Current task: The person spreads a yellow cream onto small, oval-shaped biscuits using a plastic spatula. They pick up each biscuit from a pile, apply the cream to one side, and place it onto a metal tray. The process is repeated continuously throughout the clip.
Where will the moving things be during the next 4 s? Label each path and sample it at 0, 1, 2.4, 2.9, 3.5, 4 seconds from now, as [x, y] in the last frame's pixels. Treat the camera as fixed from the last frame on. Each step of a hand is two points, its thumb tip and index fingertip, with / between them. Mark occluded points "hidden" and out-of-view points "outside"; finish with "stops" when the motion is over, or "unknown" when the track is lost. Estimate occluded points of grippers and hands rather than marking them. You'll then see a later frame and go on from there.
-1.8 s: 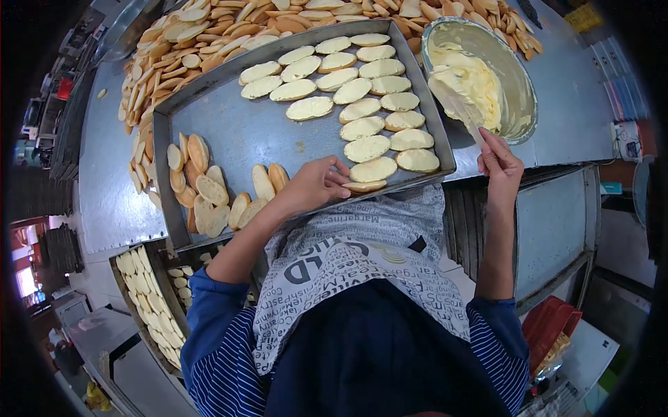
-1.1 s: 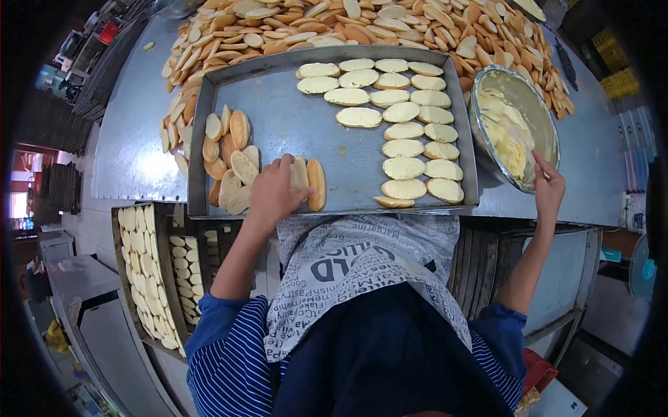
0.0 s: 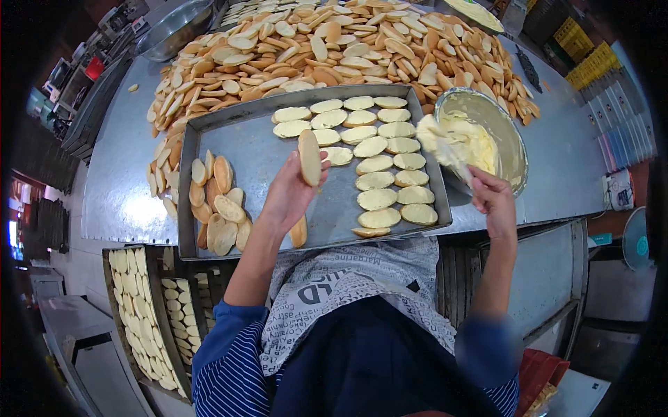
translucent plastic spatula: [453, 158] [364, 187] [361, 193] [424, 179] [476, 148] [469, 163]
oval biscuit: [309, 157] [324, 168] [309, 169] [312, 176] [332, 169] [333, 169]
left hand: [294, 152]/[314, 146] [308, 164]/[327, 156] [306, 168]/[301, 146] [314, 182]/[306, 167] [326, 179]/[310, 164] [306, 223]/[289, 204]
right hand: [473, 179]/[467, 167] [416, 223]/[392, 200] [415, 228]/[391, 206] [450, 212]/[444, 188] [495, 180]/[491, 159] [479, 164]/[471, 159]

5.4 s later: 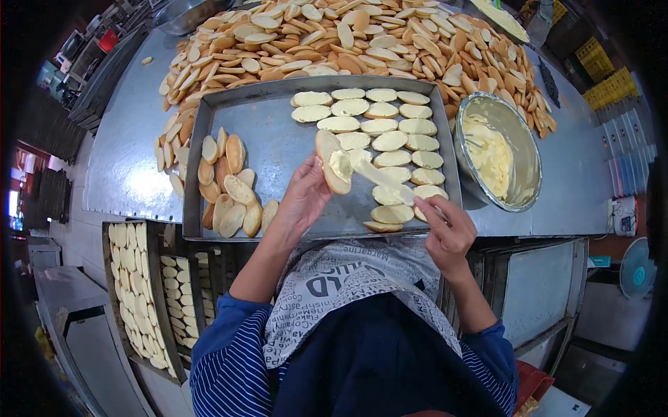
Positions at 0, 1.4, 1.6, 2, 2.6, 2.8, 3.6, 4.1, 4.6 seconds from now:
translucent plastic spatula: [383, 181] [381, 209] [427, 186] [490, 162] [487, 177] [494, 176] [383, 173] [379, 190] [396, 139]
oval biscuit: [333, 162] [324, 166] [333, 189] [354, 182] stops
oval biscuit: [235, 152] [235, 152] [235, 152] [235, 152] [236, 147] [242, 142] [361, 155] [340, 144] [348, 155]
left hand: [320, 160]/[333, 149] [319, 166]/[311, 144] [328, 190]/[320, 172] [338, 193]/[330, 169] [241, 157]/[226, 145] [245, 152]/[232, 137] [347, 159]/[355, 147] [330, 154]/[335, 135] [340, 169]/[344, 143]
right hand: [434, 226]/[417, 200] [433, 233]/[414, 215] [456, 224]/[448, 202] [504, 198]/[502, 177] [501, 181]/[495, 174] [509, 181]/[502, 176] [432, 211]/[416, 186] [433, 224]/[415, 201] [432, 192]/[419, 164]

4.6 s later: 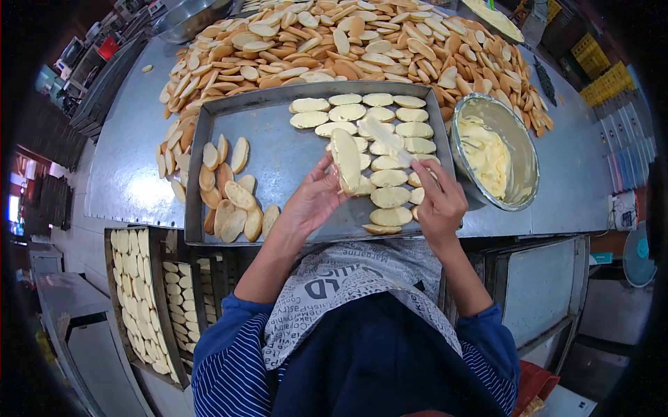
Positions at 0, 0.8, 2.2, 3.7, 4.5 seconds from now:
translucent plastic spatula: [391, 143] [368, 203] [428, 184] [490, 172] [388, 172]
oval biscuit: [344, 160] [324, 159] [337, 214] [356, 207] [356, 207]
oval biscuit: [240, 195] [240, 195] [240, 195] [256, 171] [360, 167]
left hand: [337, 173]/[341, 148] [319, 168]/[320, 149] [321, 226]/[324, 199] [246, 166]/[253, 158] [340, 167]/[352, 155]
right hand: [428, 193]/[415, 166] [424, 225]/[400, 206] [460, 214]/[456, 198] [504, 180]/[496, 172] [432, 211]/[421, 188]

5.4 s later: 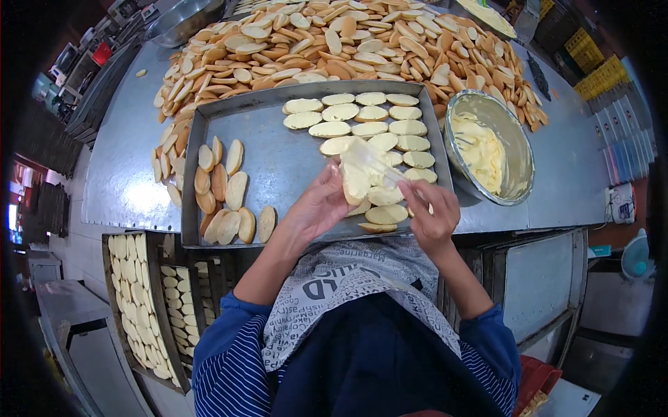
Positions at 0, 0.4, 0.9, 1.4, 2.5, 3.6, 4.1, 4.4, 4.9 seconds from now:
translucent plastic spatula: [381, 169] [381, 174] [417, 189] [426, 184] [492, 174] [366, 169] [363, 183] [371, 177] [360, 164]
oval biscuit: [355, 175] [322, 165] [311, 220] [334, 225] [341, 226] stops
oval biscuit: [236, 190] [236, 190] [236, 190] [236, 190] [248, 167] [349, 161] [329, 149] [340, 163] [327, 163]
left hand: [338, 169]/[350, 151] [316, 175]/[313, 144] [310, 231]/[302, 207] [318, 237]/[317, 219] [259, 170]/[248, 164] [327, 152]/[351, 144] [310, 147]/[331, 139] [317, 155]/[341, 145] [314, 162]/[319, 142]
right hand: [422, 204]/[407, 182] [430, 215]/[412, 190] [456, 226]/[443, 201] [460, 217]/[452, 197] [509, 178]/[500, 170] [413, 202]/[401, 181] [420, 218]/[398, 198] [419, 211]/[401, 193] [416, 200]/[396, 175]

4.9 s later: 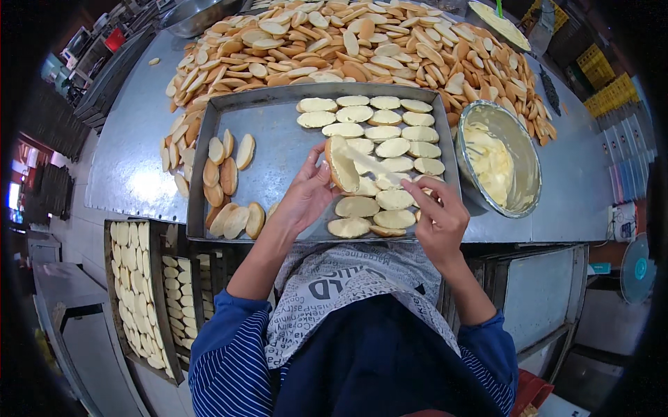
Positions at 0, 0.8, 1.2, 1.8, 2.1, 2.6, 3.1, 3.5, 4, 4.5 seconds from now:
translucent plastic spatula: [374, 167] [364, 200] [404, 181] [508, 152] [505, 147] [512, 167] [499, 176] [505, 167] [398, 168] [381, 163]
oval biscuit: [341, 164] [312, 159] [300, 148] [315, 140] [316, 140] [308, 138] stops
oval biscuit: [245, 151] [245, 151] [245, 151] [245, 151] [245, 151] [245, 151] [252, 144] [274, 138] [336, 151] [339, 159]
left hand: [328, 162]/[334, 142] [304, 159]/[300, 141] [293, 152]/[284, 136] [303, 152]/[292, 127] [312, 153]/[303, 122] [294, 146]/[279, 122] [251, 158]/[238, 141] [282, 145]/[282, 132] [320, 146]/[348, 141] [324, 154]/[343, 147]
right hand: [426, 207]/[409, 180] [420, 220]/[396, 200] [447, 214]/[435, 192] [520, 183]/[519, 163] [522, 179]/[519, 159] [524, 180]/[519, 169] [509, 181]/[504, 174] [516, 187]/[511, 176] [424, 194]/[419, 178] [422, 194]/[407, 171]

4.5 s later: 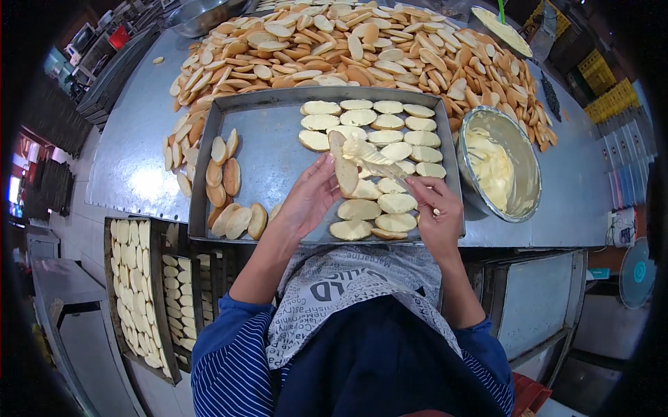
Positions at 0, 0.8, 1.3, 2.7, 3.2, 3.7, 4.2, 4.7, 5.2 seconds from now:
translucent plastic spatula: [384, 167] [370, 177] [374, 186] [436, 182] [511, 183] [497, 183] [486, 168] [424, 177] [374, 177]
oval biscuit: [343, 162] [320, 159] [322, 162] [307, 161] [318, 160] stops
oval biscuit: [232, 143] [232, 143] [232, 143] [232, 143] [236, 141] [239, 139] [287, 146] [333, 163] [355, 167]
left hand: [329, 156]/[347, 150] [305, 156]/[322, 144] [310, 158]/[317, 139] [304, 173]/[294, 153] [262, 142]/[250, 127] [242, 150]/[233, 132] [288, 141]/[296, 139] [317, 154]/[335, 147] [336, 160]/[353, 152]
right hand: [424, 198]/[410, 175] [426, 213]/[406, 189] [427, 218]/[406, 201] [468, 216]/[461, 193] [522, 193]/[520, 183] [511, 191]/[506, 184] [498, 188]/[495, 177] [444, 202]/[440, 189] [416, 222]/[407, 197]

